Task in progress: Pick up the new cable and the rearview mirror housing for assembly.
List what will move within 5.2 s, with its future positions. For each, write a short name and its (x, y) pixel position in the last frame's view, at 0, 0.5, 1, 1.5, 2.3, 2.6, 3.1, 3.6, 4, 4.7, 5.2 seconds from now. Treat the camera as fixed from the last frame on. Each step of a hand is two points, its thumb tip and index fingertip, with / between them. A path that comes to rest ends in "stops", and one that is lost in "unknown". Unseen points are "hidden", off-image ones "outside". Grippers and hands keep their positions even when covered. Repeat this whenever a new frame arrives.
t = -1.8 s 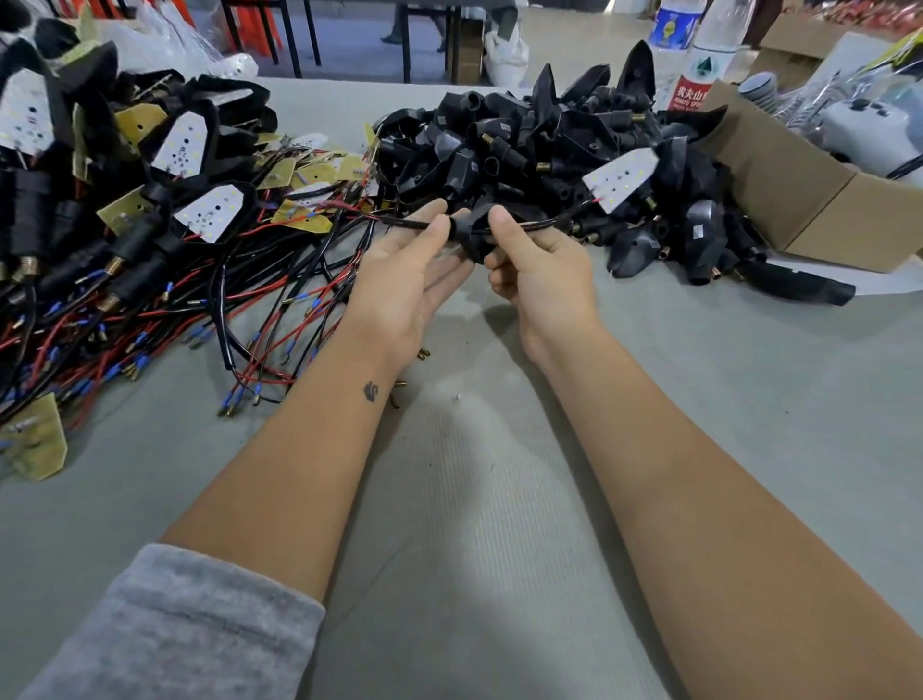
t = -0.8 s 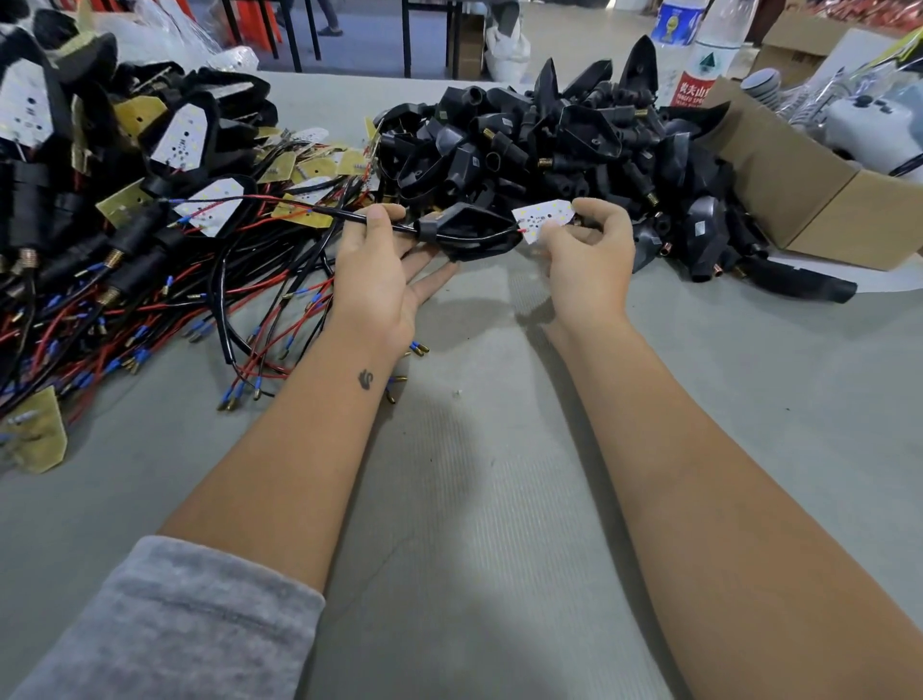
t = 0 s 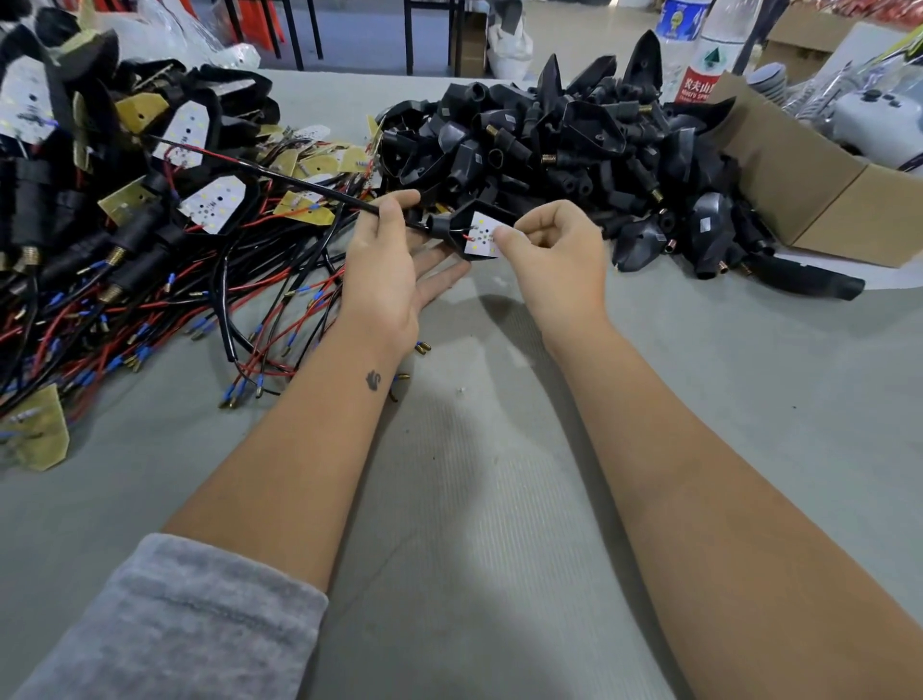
black mirror housing: (473, 231) (485, 237) (465, 292) (485, 363) (514, 385) (512, 388) (508, 439) (509, 450) (513, 459) (511, 465) (511, 467)
cable with LED board: (353, 202) (349, 187) (410, 191) (517, 238) (423, 262) (416, 295) (425, 333) (418, 349) (417, 356) stops
black stem with brass thread: hidden hidden hidden hidden hidden hidden hidden hidden (482, 237) (541, 225) (538, 217)
left hand: (386, 199)/(425, 201) (417, 217)/(439, 219) (426, 205)/(464, 207) (504, 265)/(481, 313) (347, 190)/(379, 197) (352, 213)/(386, 199) (406, 218)/(428, 216) (433, 204)/(442, 217) (441, 234)/(457, 231) (462, 236)/(481, 234) (445, 225)/(463, 225)
right hand: (499, 231)/(515, 235) (494, 229)/(507, 225) (534, 193)/(493, 234) (519, 209)/(492, 231) (430, 276)/(430, 311) (468, 247)/(462, 282) (586, 242)/(597, 214) (546, 238)/(567, 228) (509, 208)/(487, 221) (538, 203)/(529, 219) (547, 203)/(525, 211)

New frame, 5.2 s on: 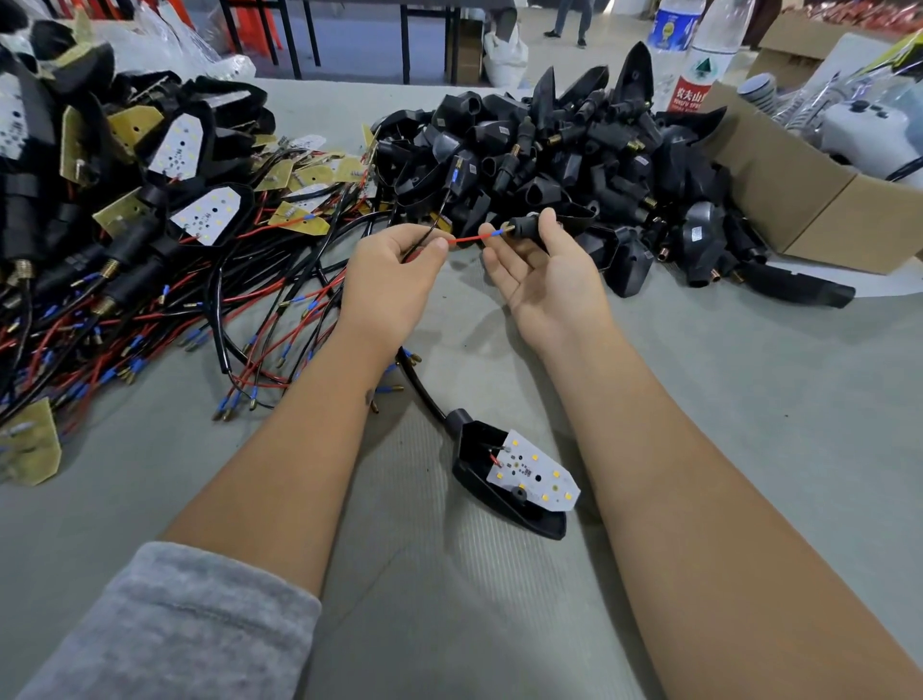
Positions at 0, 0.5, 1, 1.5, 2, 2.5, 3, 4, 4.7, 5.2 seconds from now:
black mirror housing: (505, 476) (507, 476) (508, 475) (507, 474) (505, 485) (505, 491) (503, 490) (502, 503) (502, 503) (497, 509)
cable with LED board: (408, 369) (407, 368) (405, 363) (404, 363) (407, 375) (413, 365) (411, 364) (419, 371) (420, 362) (439, 344)
black stem with brass thread: (531, 227) (520, 224) (513, 231) (512, 231) (520, 227) (502, 225) (505, 226) (455, 237) (447, 238) (462, 244)
left hand: (439, 235)/(456, 235) (422, 232)/(438, 237) (421, 220)/(439, 229) (420, 226)/(432, 253) (467, 246)/(468, 259) (424, 210)/(429, 239) (424, 208)/(427, 233) (429, 215)/(456, 236) (413, 225)/(428, 239) (352, 203)/(371, 187)
right hand: (540, 213)/(518, 221) (529, 208)/(518, 214) (518, 220)/(521, 212) (518, 218)/(518, 213) (530, 210)/(524, 217) (515, 206)/(505, 211) (515, 208)/(511, 215) (460, 233)/(466, 223) (468, 230)/(465, 218) (499, 233)/(489, 224)

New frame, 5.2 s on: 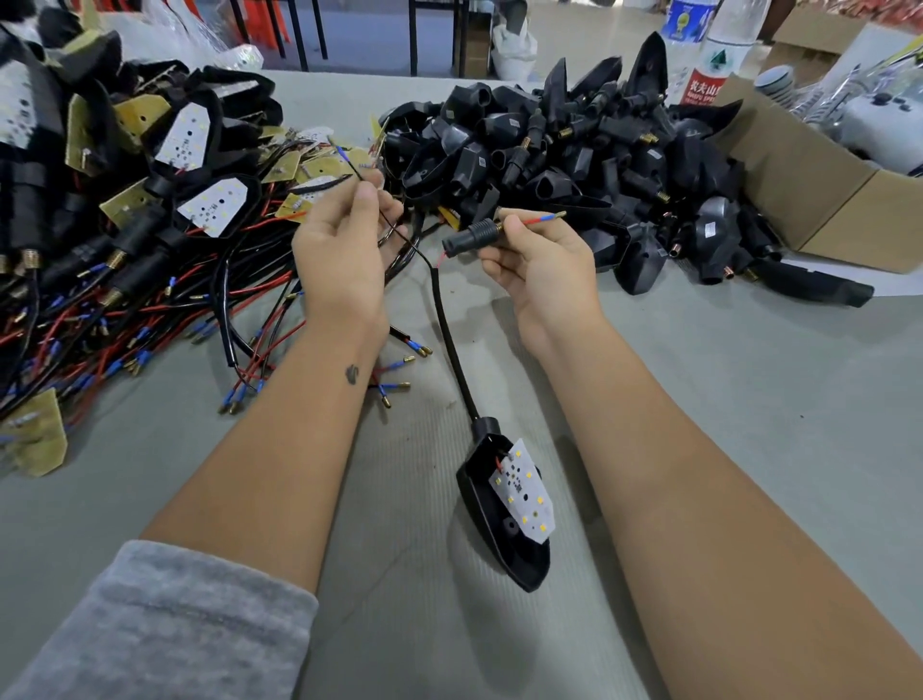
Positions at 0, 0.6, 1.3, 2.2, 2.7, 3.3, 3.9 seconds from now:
black mirror housing: (503, 507) (498, 502) (500, 502) (509, 504) (507, 491) (530, 522) (532, 515)
cable with LED board: (447, 339) (485, 323) (483, 323) (483, 328) (489, 317) (462, 330) (463, 342)
black stem with brass thread: (472, 238) (490, 227) (477, 232) (478, 226) (483, 224) (489, 221) (510, 216)
left hand: (361, 195)/(380, 179) (436, 233)/(451, 229) (439, 239)/(442, 243) (435, 215)/(461, 237) (440, 217)/(468, 231) (428, 234)/(444, 230) (459, 231)/(478, 237)
right hand: (509, 228)/(499, 218) (523, 227)/(517, 218) (497, 223)/(508, 216) (488, 225)/(500, 217) (492, 224)/(504, 217) (499, 220)/(505, 214) (547, 198)/(511, 191)

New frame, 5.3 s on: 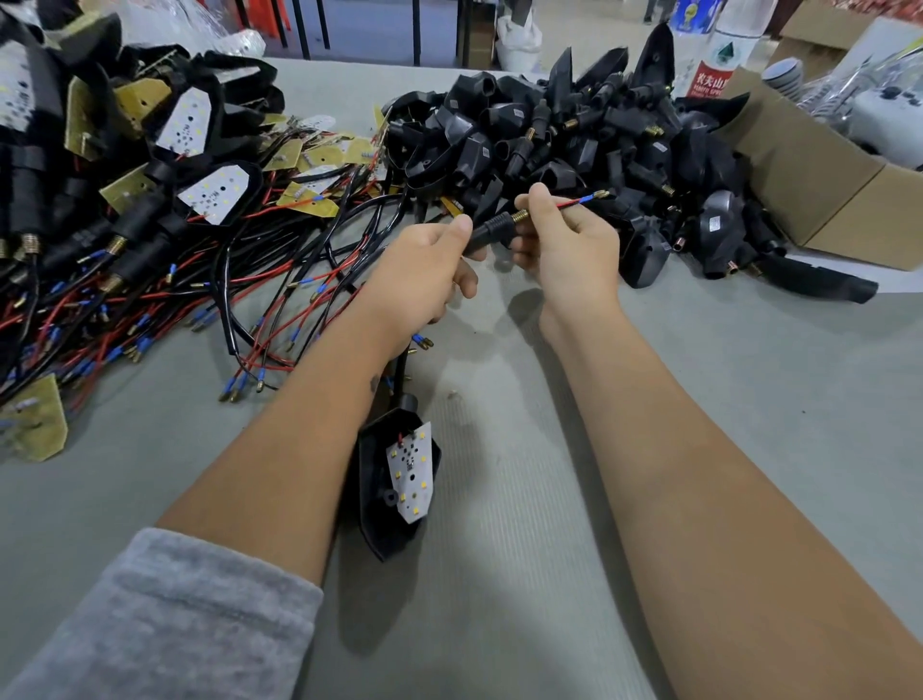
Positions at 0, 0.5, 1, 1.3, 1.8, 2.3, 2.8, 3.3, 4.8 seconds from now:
black mirror housing: (394, 476) (400, 461) (402, 436) (409, 368) (407, 347) (447, 252) (440, 234) (428, 222) (462, 217)
cable with LED board: (401, 361) (433, 334) (449, 274) (535, 215) (553, 197) (618, 217) (617, 218) (611, 212) (628, 224)
black stem with brass thread: (492, 231) (502, 245) (480, 230) (491, 242) (477, 243) (547, 221) (534, 228) (521, 221) (556, 219)
left hand: (461, 213)/(483, 256) (476, 230)/(482, 285) (453, 215)/(467, 269) (466, 231)/(471, 285) (459, 236)/(461, 284) (481, 299)/(478, 230) (458, 257)/(447, 213) (449, 242)/(434, 215) (450, 221)/(440, 226)
right hand: (536, 195)/(514, 210) (596, 202)/(570, 212) (508, 204)/(487, 205) (583, 189)/(565, 194) (517, 191)/(495, 206) (601, 198)/(582, 214) (593, 205)/(573, 218) (587, 200)/(570, 210) (505, 218)/(533, 219)

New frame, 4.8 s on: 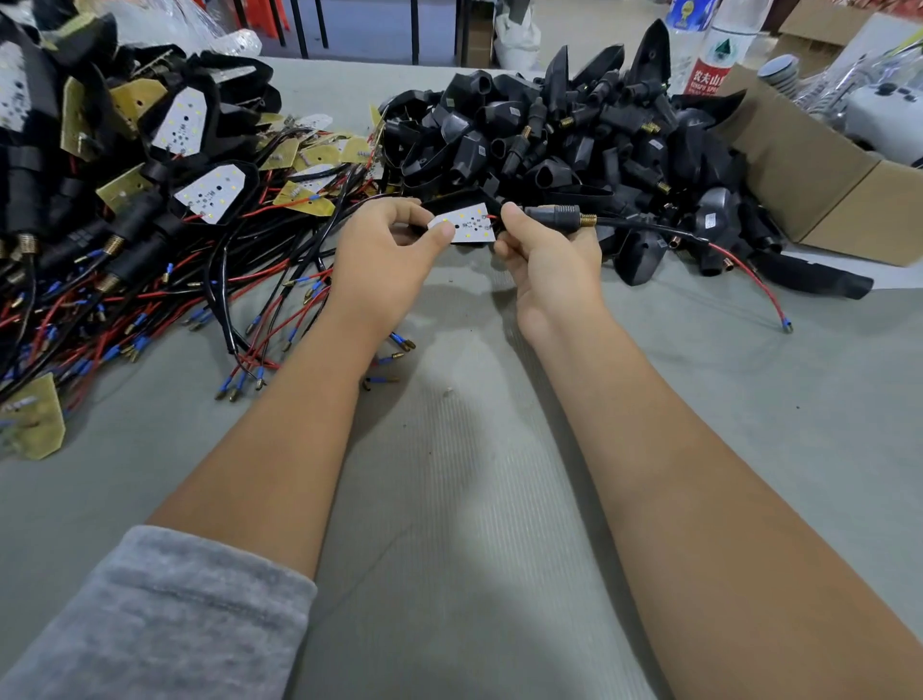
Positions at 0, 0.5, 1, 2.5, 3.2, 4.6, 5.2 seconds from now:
black mirror housing: (457, 215) (434, 208) (389, 191) (17, 55) (125, 106) stops
cable with LED board: (623, 221) (607, 216) (571, 220) (46, 248) (56, 271) stops
black stem with brass thread: (552, 217) (529, 206) (487, 206) hidden (102, 209) stops
cable with LED board: hidden hidden hidden hidden hidden (531, 207) (669, 173)
left hand: (446, 219)/(436, 224) (412, 208)/(399, 203) (362, 184)/(371, 190) (121, 113)/(54, 65) (339, 233)/(328, 211) (440, 225)/(432, 252) (497, 235)/(497, 258)
right hand: (500, 216)/(529, 217) (549, 180)/(501, 205) (518, 192)/(539, 217) (151, 256)/(138, 258) (440, 269)/(431, 285) (577, 181)/(556, 196) (586, 181)/(569, 206)

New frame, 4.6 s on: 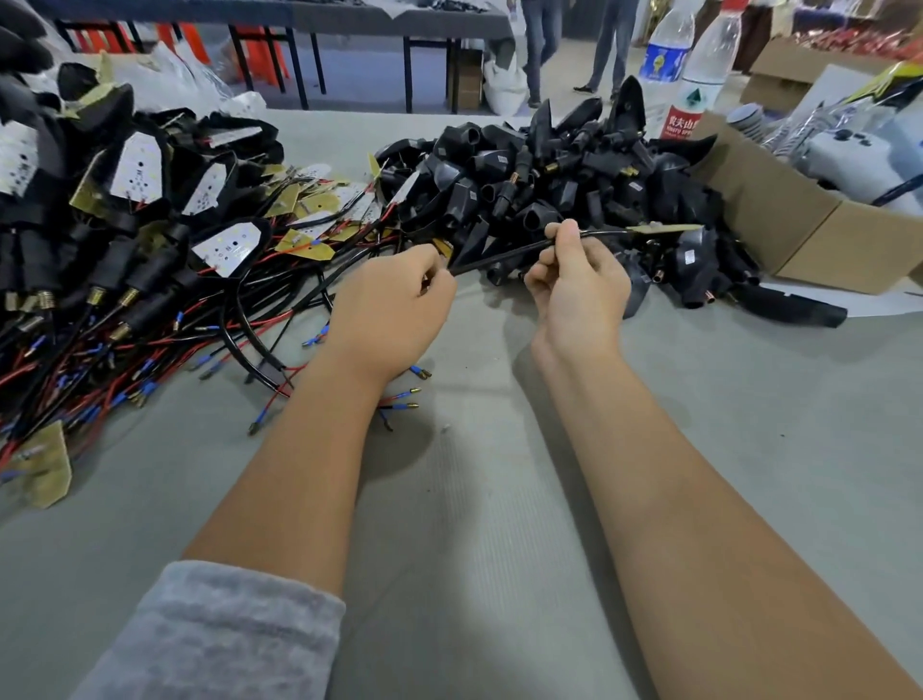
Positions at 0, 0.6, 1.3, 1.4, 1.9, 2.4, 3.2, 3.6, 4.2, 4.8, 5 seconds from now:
cable with LED board: (519, 251) (646, 219) (568, 244) (559, 247) (618, 280) (611, 300) (636, 280) (649, 286) (633, 287) stops
black mirror housing: hidden (490, 309) (490, 309) (490, 309) (494, 315) (474, 307) (444, 260) (491, 286) (463, 253) stops
left hand: (434, 270)/(427, 294) (488, 278)/(489, 298) (463, 270)/(471, 259) (478, 282)/(483, 258) (500, 309)/(461, 242) (457, 282)/(456, 268) (447, 274)/(436, 239) (467, 261)/(470, 241) (428, 276)/(428, 245) (444, 273)/(434, 250) (439, 270)/(431, 243)
right hand: (562, 226)/(542, 241) (570, 226)/(554, 250) (554, 233)/(522, 268) (541, 235)/(510, 273) (484, 284)/(501, 279) (487, 264)/(485, 268) (505, 262)/(507, 258) (525, 254)/(528, 254) (500, 263)/(504, 261) (505, 262)/(511, 257) (494, 267)/(500, 263)

